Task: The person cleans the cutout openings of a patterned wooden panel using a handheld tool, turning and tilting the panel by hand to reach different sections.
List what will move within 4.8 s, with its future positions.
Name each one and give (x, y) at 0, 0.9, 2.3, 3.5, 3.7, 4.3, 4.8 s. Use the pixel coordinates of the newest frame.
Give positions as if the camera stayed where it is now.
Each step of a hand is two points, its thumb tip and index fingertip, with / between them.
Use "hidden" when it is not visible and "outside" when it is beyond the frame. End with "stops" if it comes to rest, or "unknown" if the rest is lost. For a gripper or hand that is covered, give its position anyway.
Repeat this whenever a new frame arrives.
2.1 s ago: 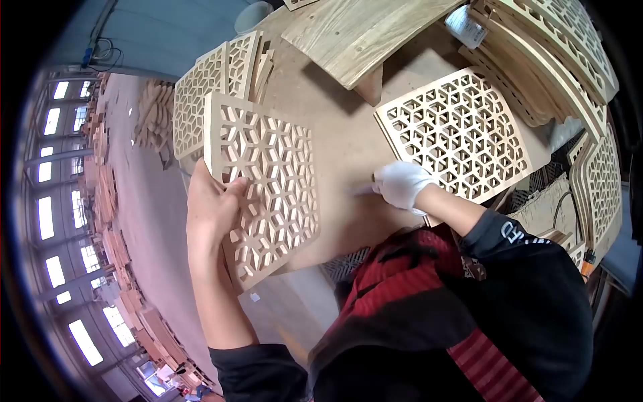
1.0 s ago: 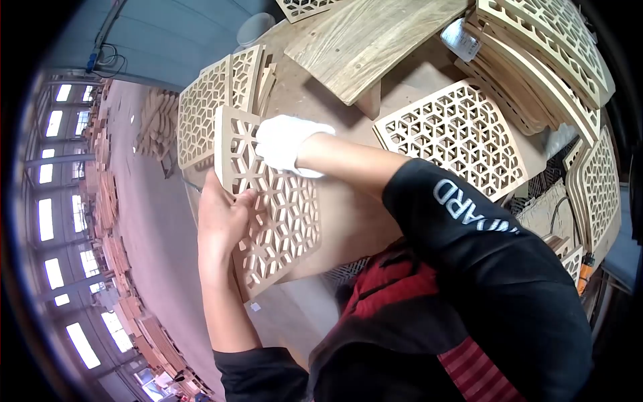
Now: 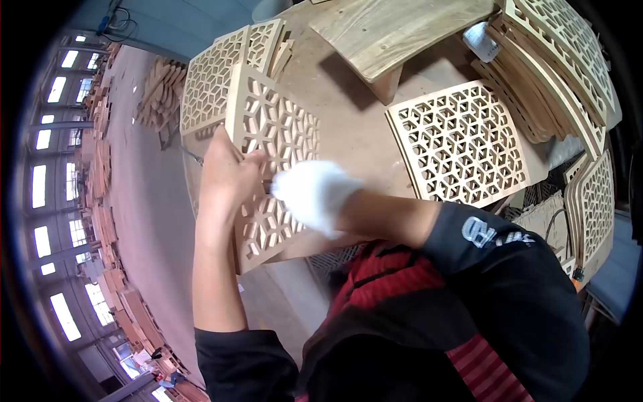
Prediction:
wooden lattice panel: (276, 161) (281, 163) (266, 165) (244, 167) stops
tape-wrapped hand file: (269, 187) (294, 221) (295, 237) (276, 235) (274, 236) (281, 240) (281, 234)
left hand: (257, 152)/(246, 133) (261, 152)/(254, 135) (246, 152)/(239, 135) (227, 223)/(216, 199) (224, 234)/(209, 211) (229, 229)/(215, 214) (229, 227)/(217, 216)
right hand: (297, 202)/(286, 198) (329, 223)/(331, 223) (319, 237)/(327, 243) (292, 234)/(305, 237) (291, 235)/(300, 237) (300, 240)/(303, 257) (303, 237)/(297, 228)

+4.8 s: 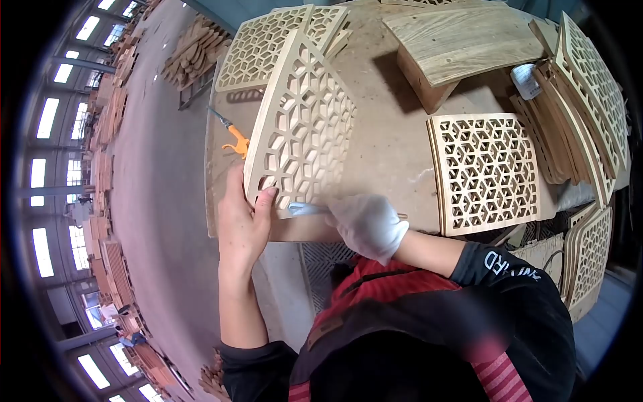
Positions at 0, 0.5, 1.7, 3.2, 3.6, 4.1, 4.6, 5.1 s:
wooden lattice panel: (304, 126) (305, 126) (304, 124) (307, 126) (325, 122) (290, 121) (288, 115) (287, 112)
tape-wrapped hand file: (311, 209) (307, 204) (304, 211) (304, 212) (296, 208) (286, 203) (277, 200) (285, 196)
left hand: (269, 185)/(257, 171) (269, 187)/(259, 171) (269, 187)/(258, 171) (275, 195)/(265, 176) (290, 204)/(282, 189) (266, 187)/(251, 170) (258, 181)/(246, 160) (255, 177)/(244, 162)
right hand: (335, 217)/(330, 206) (323, 208)/(321, 203) (310, 210)/(314, 227) (309, 216)/(297, 206) (295, 208)/(296, 219) (287, 204)/(296, 214) (278, 200)/(285, 210) (290, 197)/(294, 209)

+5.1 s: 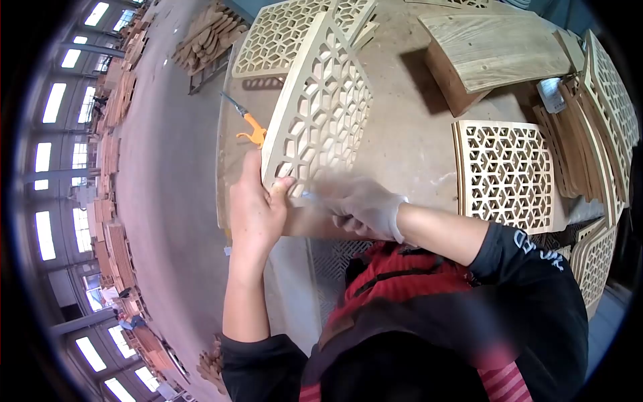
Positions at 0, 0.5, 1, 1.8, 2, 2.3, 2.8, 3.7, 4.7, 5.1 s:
wooden lattice panel: (323, 108) (320, 104) (318, 104) (323, 108) (323, 108) (324, 108) (331, 104) (341, 104) (343, 100) (310, 104)
tape-wrapped hand file: (313, 197) (317, 194) (360, 192) (340, 203) (333, 198) (330, 198) (320, 192) (309, 191) (315, 187) (348, 187)
left hand: (284, 177)/(273, 159) (281, 171)/(267, 149) (280, 168)/(266, 148) (279, 165)/(270, 149) (280, 166)/(272, 150) (283, 165)/(274, 151) (290, 169)/(280, 154) (299, 173)/(289, 155) (300, 166)/(288, 150) (259, 150)/(255, 134)
right hand: (319, 198)/(323, 211) (327, 198)/(331, 207) (369, 203)/(356, 212) (350, 220)/(357, 210) (339, 208)/(339, 202) (337, 205)/(343, 220) (327, 195)/(331, 208) (321, 199)/(320, 202) (334, 197)/(332, 197) (356, 204)/(362, 219)

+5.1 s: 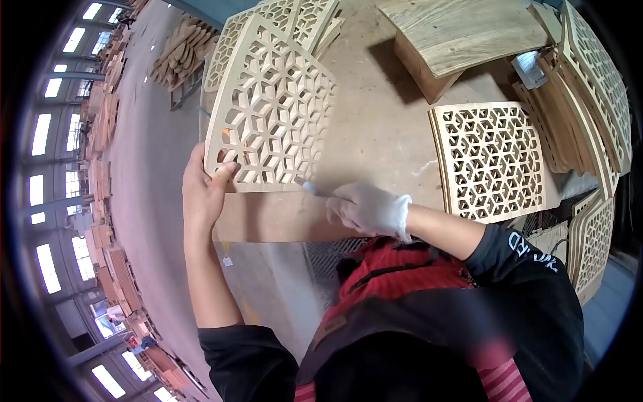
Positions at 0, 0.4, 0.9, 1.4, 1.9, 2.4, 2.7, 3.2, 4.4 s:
wooden lattice panel: (273, 113) (279, 107) (281, 105) (281, 105) (286, 108) (296, 107) stops
tape-wrapped hand file: (320, 191) (363, 227) (360, 216) (362, 215) (409, 243) (343, 196) (312, 192) (309, 186) (309, 180)
left hand: (228, 164)/(224, 149) (227, 154)/(226, 145) (197, 144)/(221, 144) (228, 165)/(221, 154) (226, 157)/(219, 148) (235, 157)/(229, 145) (237, 161)/(232, 151) (237, 159)/(231, 146) (275, 163)/(261, 151)
right hand: (329, 207)/(338, 221) (368, 246)/(369, 265) (372, 229)/(372, 244) (377, 222)/(381, 220) (424, 243)/(426, 238) (356, 202)/(358, 202) (311, 198)/(318, 207) (313, 200)/(319, 207) (310, 185)/(314, 194)

